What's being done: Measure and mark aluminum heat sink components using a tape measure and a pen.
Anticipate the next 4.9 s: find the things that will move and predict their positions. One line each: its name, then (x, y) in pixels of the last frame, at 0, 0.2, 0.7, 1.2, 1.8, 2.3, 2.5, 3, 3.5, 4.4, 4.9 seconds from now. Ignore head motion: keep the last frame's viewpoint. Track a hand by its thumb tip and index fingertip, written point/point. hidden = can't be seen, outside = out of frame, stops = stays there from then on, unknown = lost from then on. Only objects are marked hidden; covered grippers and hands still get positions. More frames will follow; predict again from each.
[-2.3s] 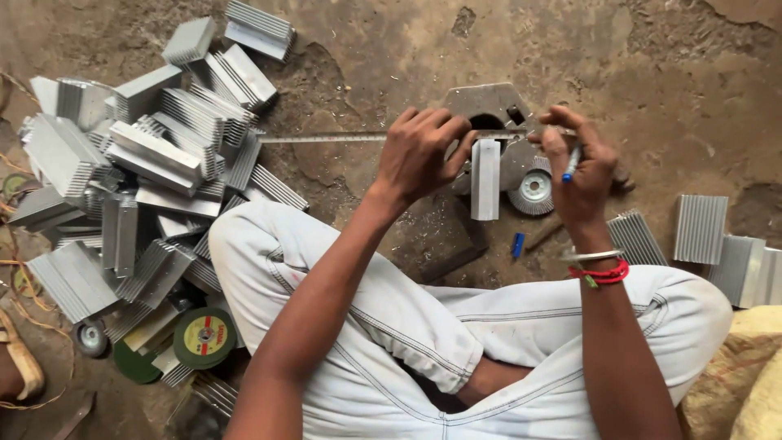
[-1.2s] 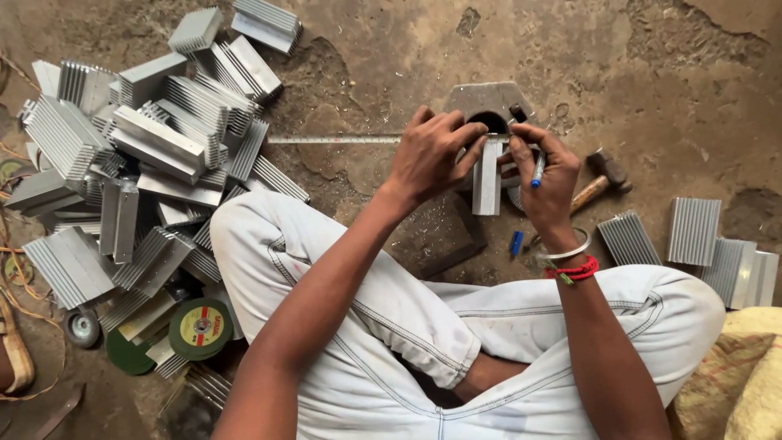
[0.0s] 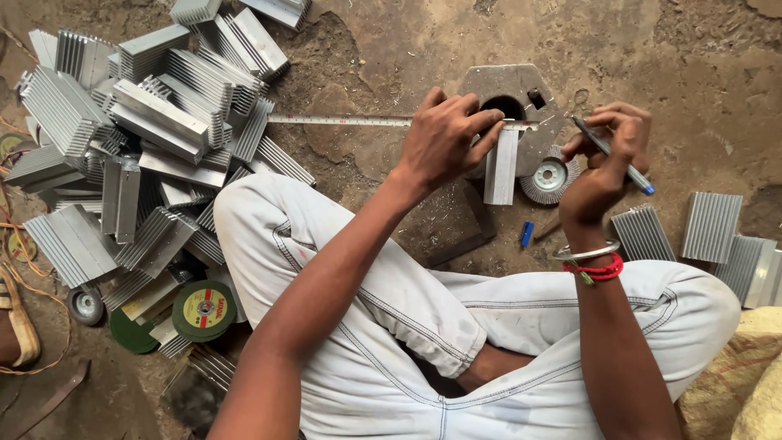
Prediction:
grey pen with blue end: (613, 156) (588, 150) (575, 137) (575, 136) (574, 136) (575, 135) (576, 136) (574, 135) (599, 142) (560, 208) (570, 183)
metal measuring tape strip: (403, 122) (399, 121) (398, 120) (397, 121) (396, 120) (397, 119) (398, 120) (396, 120) (394, 124) (483, 101) (482, 152)
left hand: (501, 128)/(494, 120) (500, 127)/(493, 119) (502, 128)/(495, 121) (502, 128)/(495, 119) (506, 128)/(500, 117) (507, 127)/(499, 116) (507, 128)/(499, 117) (506, 127)/(495, 118) (499, 127)/(491, 119) (491, 106)/(495, 91) (487, 154)/(488, 144)
right hand: (633, 128)/(597, 124) (577, 127)/(563, 134) (534, 122)/(546, 126) (531, 128)/(545, 132) (530, 127)/(543, 131) (529, 127)/(544, 131) (530, 128)/(544, 132) (528, 127)/(542, 131) (555, 125)/(566, 129) (546, 180)/(546, 165) (562, 165)/(562, 156)

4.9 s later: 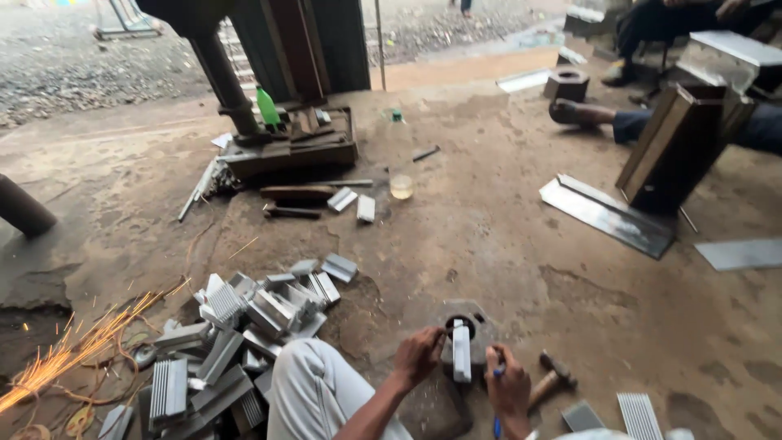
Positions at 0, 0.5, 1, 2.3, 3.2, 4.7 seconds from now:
grey pen with blue end: (500, 365) (495, 360) (505, 370) (511, 389) (514, 393) (470, 395)
metal measuring tape strip: (440, 337) (477, 343) (471, 362) (491, 373) (482, 381) (464, 368)
left hand: (443, 337)/(443, 333) (468, 360)/(475, 346) (461, 371)/(464, 363) (483, 383)/(484, 375) (468, 381)/(468, 377) (453, 389)/(453, 383)
right hand: (490, 351)/(492, 349) (484, 342)/(485, 338) (494, 352)/(494, 349) (498, 371)/(500, 362) (502, 370)/(499, 359) (456, 378)/(460, 381)

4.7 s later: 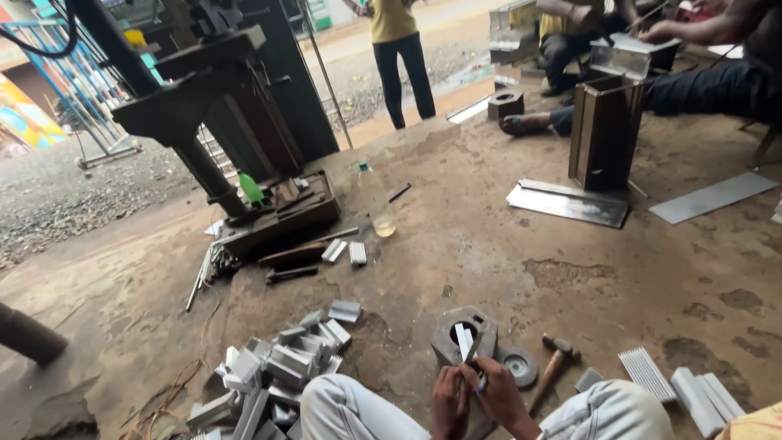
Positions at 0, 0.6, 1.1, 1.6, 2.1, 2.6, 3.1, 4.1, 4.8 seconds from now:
grey pen with blue end: (481, 379) (490, 385) (481, 390) (496, 380) (517, 371) (519, 368) (505, 374) (515, 368) hidden
metal measuring tape strip: (470, 357) (478, 358) (465, 340) (482, 361) (483, 368) (497, 370) (485, 370) (499, 359) (494, 357)
left hand: (466, 378)/(465, 374) (474, 396)/(467, 394) (480, 386)/(475, 379) (481, 386)/(476, 385) (486, 387)/(478, 378) (467, 377)/(464, 370) (449, 375)/(462, 368) (486, 380)/(492, 379) (483, 362)/(483, 356)
right hand: (465, 366)/(470, 369) (478, 362)/(483, 361) (471, 369)/(472, 364) (487, 362)/(485, 347) (507, 352)/(500, 338) (517, 355)/(512, 340) (508, 367)/(497, 348) (508, 346)/(512, 340) (509, 356)/(508, 345)

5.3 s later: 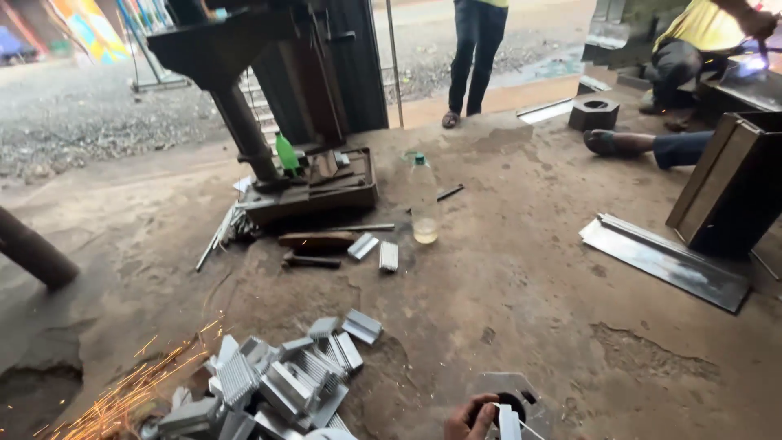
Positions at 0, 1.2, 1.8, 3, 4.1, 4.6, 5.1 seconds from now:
metal measuring tape strip: (523, 425) (522, 402) (518, 408) (460, 375) (486, 361) (474, 368) (465, 382)
left hand: (491, 403)/(493, 396) (508, 415)/(511, 400) (505, 411)/(511, 396) (460, 372)/(473, 380) (456, 353)/(467, 361) (476, 376)/(487, 389) (465, 379)/(478, 391)
right hand: (530, 412)/(539, 413) (519, 421)/(517, 416) (513, 430)/(510, 419) outside/(491, 433) unknown

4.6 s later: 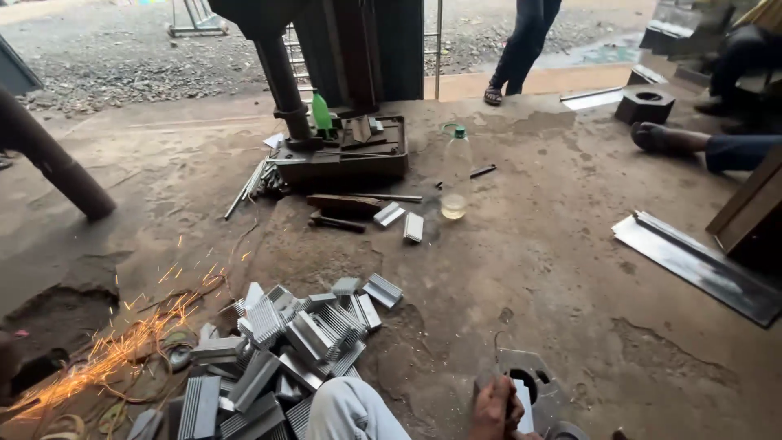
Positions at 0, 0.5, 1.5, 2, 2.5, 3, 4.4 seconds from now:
metal measuring tape strip: (502, 370) (492, 383) (493, 385) (493, 380) (498, 389) (514, 410) (509, 386)
left hand: (504, 378)/(514, 394) (494, 379)/(506, 393) (500, 384)/(508, 392) (498, 391)/(504, 408) (510, 389)/(515, 392) (532, 424)/(534, 415) (540, 417)/(537, 410)

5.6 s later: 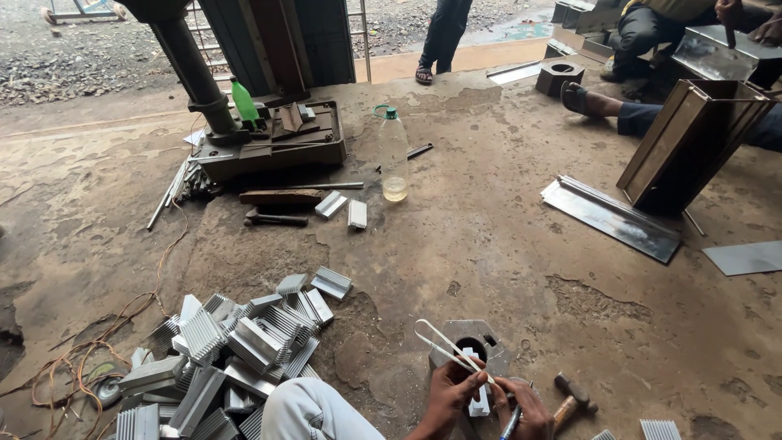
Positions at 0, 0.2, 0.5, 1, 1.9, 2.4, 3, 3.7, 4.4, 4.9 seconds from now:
grey pen with blue end: (512, 422) (514, 422) (513, 424) (506, 433) (499, 435) (506, 433) (504, 432) (504, 427) (504, 422) (505, 430)
left hand: (484, 375)/(482, 367) (484, 374)/(484, 369) (485, 374)/(487, 372) (474, 373)/(478, 370) (475, 377)/(478, 381) (480, 387)/(482, 387) (480, 383)/(481, 382) (478, 386)/(477, 382) (476, 388)/(476, 386) (484, 384)/(485, 378)
right hand: (496, 385)/(500, 378) (496, 386)/(500, 377) (497, 388)/(500, 378) (490, 394)/(493, 380) (493, 397)/(495, 394) (499, 395)/(501, 394) (495, 393)/(500, 382) (493, 396)/(493, 383) stops

